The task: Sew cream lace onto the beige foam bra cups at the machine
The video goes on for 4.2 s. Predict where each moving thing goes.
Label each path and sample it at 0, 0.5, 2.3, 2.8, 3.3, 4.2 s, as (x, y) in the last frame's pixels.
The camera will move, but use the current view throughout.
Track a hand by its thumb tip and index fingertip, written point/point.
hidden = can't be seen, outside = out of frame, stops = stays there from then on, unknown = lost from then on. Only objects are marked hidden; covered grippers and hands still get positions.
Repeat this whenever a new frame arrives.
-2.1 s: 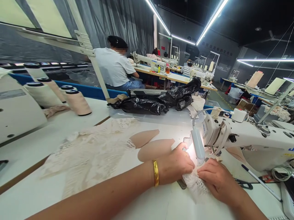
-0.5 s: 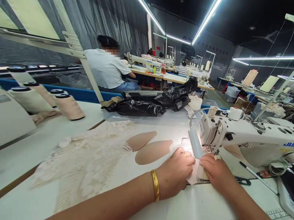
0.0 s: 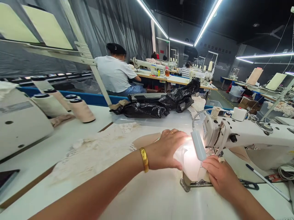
beige foam bra cup with cream lace: (191, 163) (191, 164) (200, 166) (200, 167) (197, 163) (188, 146)
left hand: (182, 168)/(188, 149) (172, 174)/(185, 150) unknown
right hand: (212, 170)/(201, 168) (212, 171)/(199, 168) (213, 163)/(206, 161) (213, 159)/(208, 159) (212, 171)/(205, 175) (210, 167)/(201, 166)

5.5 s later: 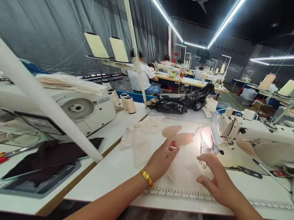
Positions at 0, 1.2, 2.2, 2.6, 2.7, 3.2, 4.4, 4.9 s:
beige foam bra cup: (183, 139) (183, 139) (185, 136) (189, 161) (192, 164) (196, 164) (207, 157) (208, 156)
cream lace piece: (183, 171) (180, 183) (187, 165) (195, 176) (195, 176) (195, 175) (202, 167) (200, 165)
left hand: (178, 147)/(176, 146) (188, 148)/(186, 158) (184, 132)/(182, 139) (196, 153)/(190, 157) (198, 149)/(191, 155) (186, 162)/(186, 160) (204, 155)/(201, 160) (205, 158)/(203, 158)
right hand: (197, 178)/(196, 161) (197, 158)/(194, 166) (202, 149)/(198, 155) (204, 147)/(198, 154) (201, 150)/(198, 155) (203, 163)/(201, 165) (218, 159)/(210, 161) (217, 159)/(209, 158)

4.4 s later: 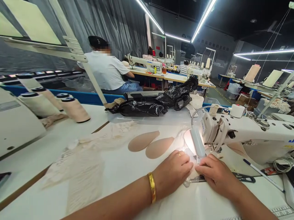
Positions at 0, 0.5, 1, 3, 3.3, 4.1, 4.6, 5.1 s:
beige foam bra cup: (193, 169) (194, 167) (194, 154) (183, 204) (186, 198) (199, 190) (198, 173) (198, 172)
cream lace piece: (185, 191) (182, 187) (186, 167) (170, 208) (178, 203) (199, 218) (196, 195) (197, 192)
left hand: (189, 168)/(186, 175) (191, 170)/(189, 171) (193, 163)/(195, 162) (177, 184)/(186, 177) (177, 173)/(185, 176) outside (176, 188)/(185, 194) (183, 187)/(187, 191)
right hand: (206, 170)/(196, 174) (205, 170)/(195, 170) (206, 167)/(198, 166) (195, 199)/(203, 165) (196, 195)/(205, 166) (203, 180)/(197, 183) (207, 166)/(198, 170) (208, 164)/(200, 167)

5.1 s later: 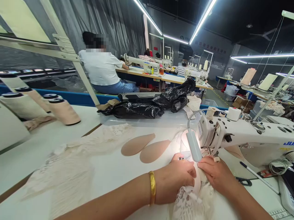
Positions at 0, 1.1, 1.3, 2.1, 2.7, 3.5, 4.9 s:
beige foam bra cup: (195, 176) (194, 166) (193, 164) (190, 163) (193, 166) (191, 164) (191, 164)
cream lace piece: (193, 198) (190, 186) (190, 181) (190, 174) (190, 164) (189, 159) (189, 159)
right hand: (205, 168)/(197, 170) (207, 169)/(200, 178) (210, 167)/(201, 169) (208, 167)/(202, 164) (209, 168)/(206, 173) (204, 165)/(196, 161) (208, 160)/(206, 161)

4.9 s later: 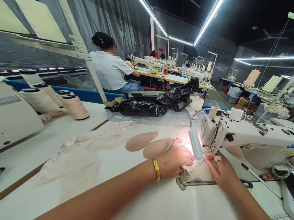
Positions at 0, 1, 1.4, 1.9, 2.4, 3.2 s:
beige foam bra cup: (192, 163) (193, 165) (192, 159) (189, 148) (186, 148) (185, 155)
cream lace piece: (190, 158) (190, 158) (189, 153) (188, 145) (180, 143) (175, 151)
beige foam bra cup: (157, 149) (157, 149) (157, 149) (157, 149) (148, 158) (149, 163)
left hand: (182, 164)/(189, 169) (190, 180)/(185, 181) (190, 169)/(185, 174) (183, 145)/(187, 143) (177, 162)/(181, 165) (193, 163)/(193, 167)
right hand: (209, 160)/(206, 160) (203, 177)/(198, 181) (203, 169)/(199, 174) (204, 165)/(199, 163) stops

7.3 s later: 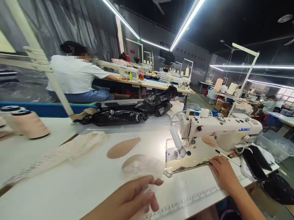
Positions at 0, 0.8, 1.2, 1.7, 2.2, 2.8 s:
cream lace piece: (145, 166) (145, 166) (171, 184) (164, 203) (170, 190) (173, 196)
sheer cream fabric piece: hidden (97, 209) (90, 192) stops
black thread snips: (211, 164) (197, 171) (215, 163) stops
right hand: (215, 163)/(211, 162) (195, 175)/(198, 177) (188, 183)/(186, 172) (173, 177)/(174, 179) (182, 176)/(178, 181) (180, 179)/(179, 182)

